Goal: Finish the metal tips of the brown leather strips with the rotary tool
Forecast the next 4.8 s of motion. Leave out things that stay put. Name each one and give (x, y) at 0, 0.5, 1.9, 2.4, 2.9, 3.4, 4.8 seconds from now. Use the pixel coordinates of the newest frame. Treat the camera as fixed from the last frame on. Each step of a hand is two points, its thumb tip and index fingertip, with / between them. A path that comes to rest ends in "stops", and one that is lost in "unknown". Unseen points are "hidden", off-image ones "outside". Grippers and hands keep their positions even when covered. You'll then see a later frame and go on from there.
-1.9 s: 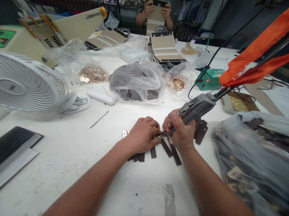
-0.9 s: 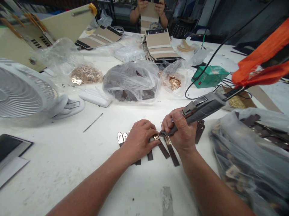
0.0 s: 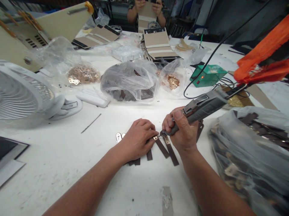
grey rotary tool: (200, 109) (201, 109) (209, 111) (208, 111) (206, 111) (196, 116) (171, 114)
brown leather strip with metal tip: (161, 147) (162, 146) (157, 151) (157, 151) stops
left hand: (156, 139)/(159, 137) (157, 138)/(159, 137) (162, 144)/(159, 138) (163, 142)/(157, 141) (163, 146)/(158, 139) (159, 148)/(155, 140) (156, 145)/(153, 137)
right hand: (174, 111)/(174, 117) (175, 112)/(174, 117) (185, 112)/(180, 120) (183, 113)/(179, 120) (180, 114)/(177, 120) (168, 120)/(168, 124) (146, 125)/(152, 131)

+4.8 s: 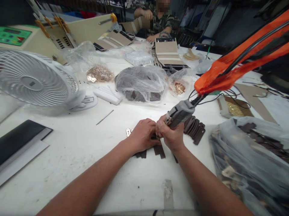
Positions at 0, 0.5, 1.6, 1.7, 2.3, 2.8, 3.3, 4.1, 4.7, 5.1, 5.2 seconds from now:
grey rotary tool: (178, 114) (219, 106) (206, 103) (211, 104) (213, 104) (215, 104) (213, 104) (218, 105) (223, 116) (212, 116) (210, 116)
brown leather strip with metal tip: (176, 158) (176, 158) (176, 158) (176, 158) (176, 158) (176, 158) (176, 158) (176, 158) (176, 149) stops
left hand: (161, 142)/(158, 135) (161, 144)/(159, 137) (164, 125)/(160, 119) (166, 126)/(162, 121) (167, 124)/(164, 124) (166, 125)/(164, 125) (166, 125)/(164, 125) (166, 130)/(165, 126) (173, 137)/(171, 131) (171, 137)/(169, 133) (171, 136)/(169, 133)
right hand: (156, 121)/(160, 127) (200, 103)/(193, 111) (188, 100)/(181, 105) (192, 100)/(185, 105) (196, 100)/(187, 104) (197, 99)/(186, 105) (195, 100)/(185, 106) (197, 101)/(189, 107) (197, 114)/(191, 119) (189, 116)/(184, 121) (186, 117)/(183, 122)

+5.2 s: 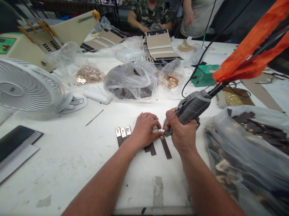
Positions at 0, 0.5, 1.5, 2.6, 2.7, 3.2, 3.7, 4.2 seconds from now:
grey rotary tool: (190, 109) (183, 110) (170, 112) (206, 133) stops
brown leather strip with metal tip: (152, 148) (152, 148) (152, 148) (152, 148) (152, 148) (144, 144) hidden hidden
brown leather strip with metal tip: (165, 145) (164, 145) (163, 146) (165, 154) (164, 149) (149, 144) hidden hidden
bunch of metal-tipped leather strips: (124, 137) (124, 137) (124, 137) (125, 143) (126, 144) (136, 142) (135, 140) (144, 135)
left hand: (162, 132)/(160, 129) (161, 130)/(159, 129) (156, 127)/(159, 122) (116, 139)/(115, 130) (118, 142)/(114, 131) (128, 145)/(125, 132) (133, 145)/(137, 133) (143, 143)/(140, 128)
right hand: (167, 112)/(168, 117) (159, 118)/(162, 121) (153, 120)/(157, 124) (169, 144)/(172, 131) (158, 150)/(161, 135) (149, 142)/(145, 129) (138, 142)/(134, 136) (140, 141)/(137, 134)

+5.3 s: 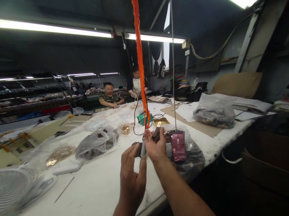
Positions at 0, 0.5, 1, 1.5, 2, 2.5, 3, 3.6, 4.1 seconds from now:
left hand: (143, 159)/(140, 146) outside/(91, 214) outside outside outside outside outside outside outside
right hand: (161, 129)/(151, 131) (122, 180)/(124, 177) outside outside outside outside outside outside outside

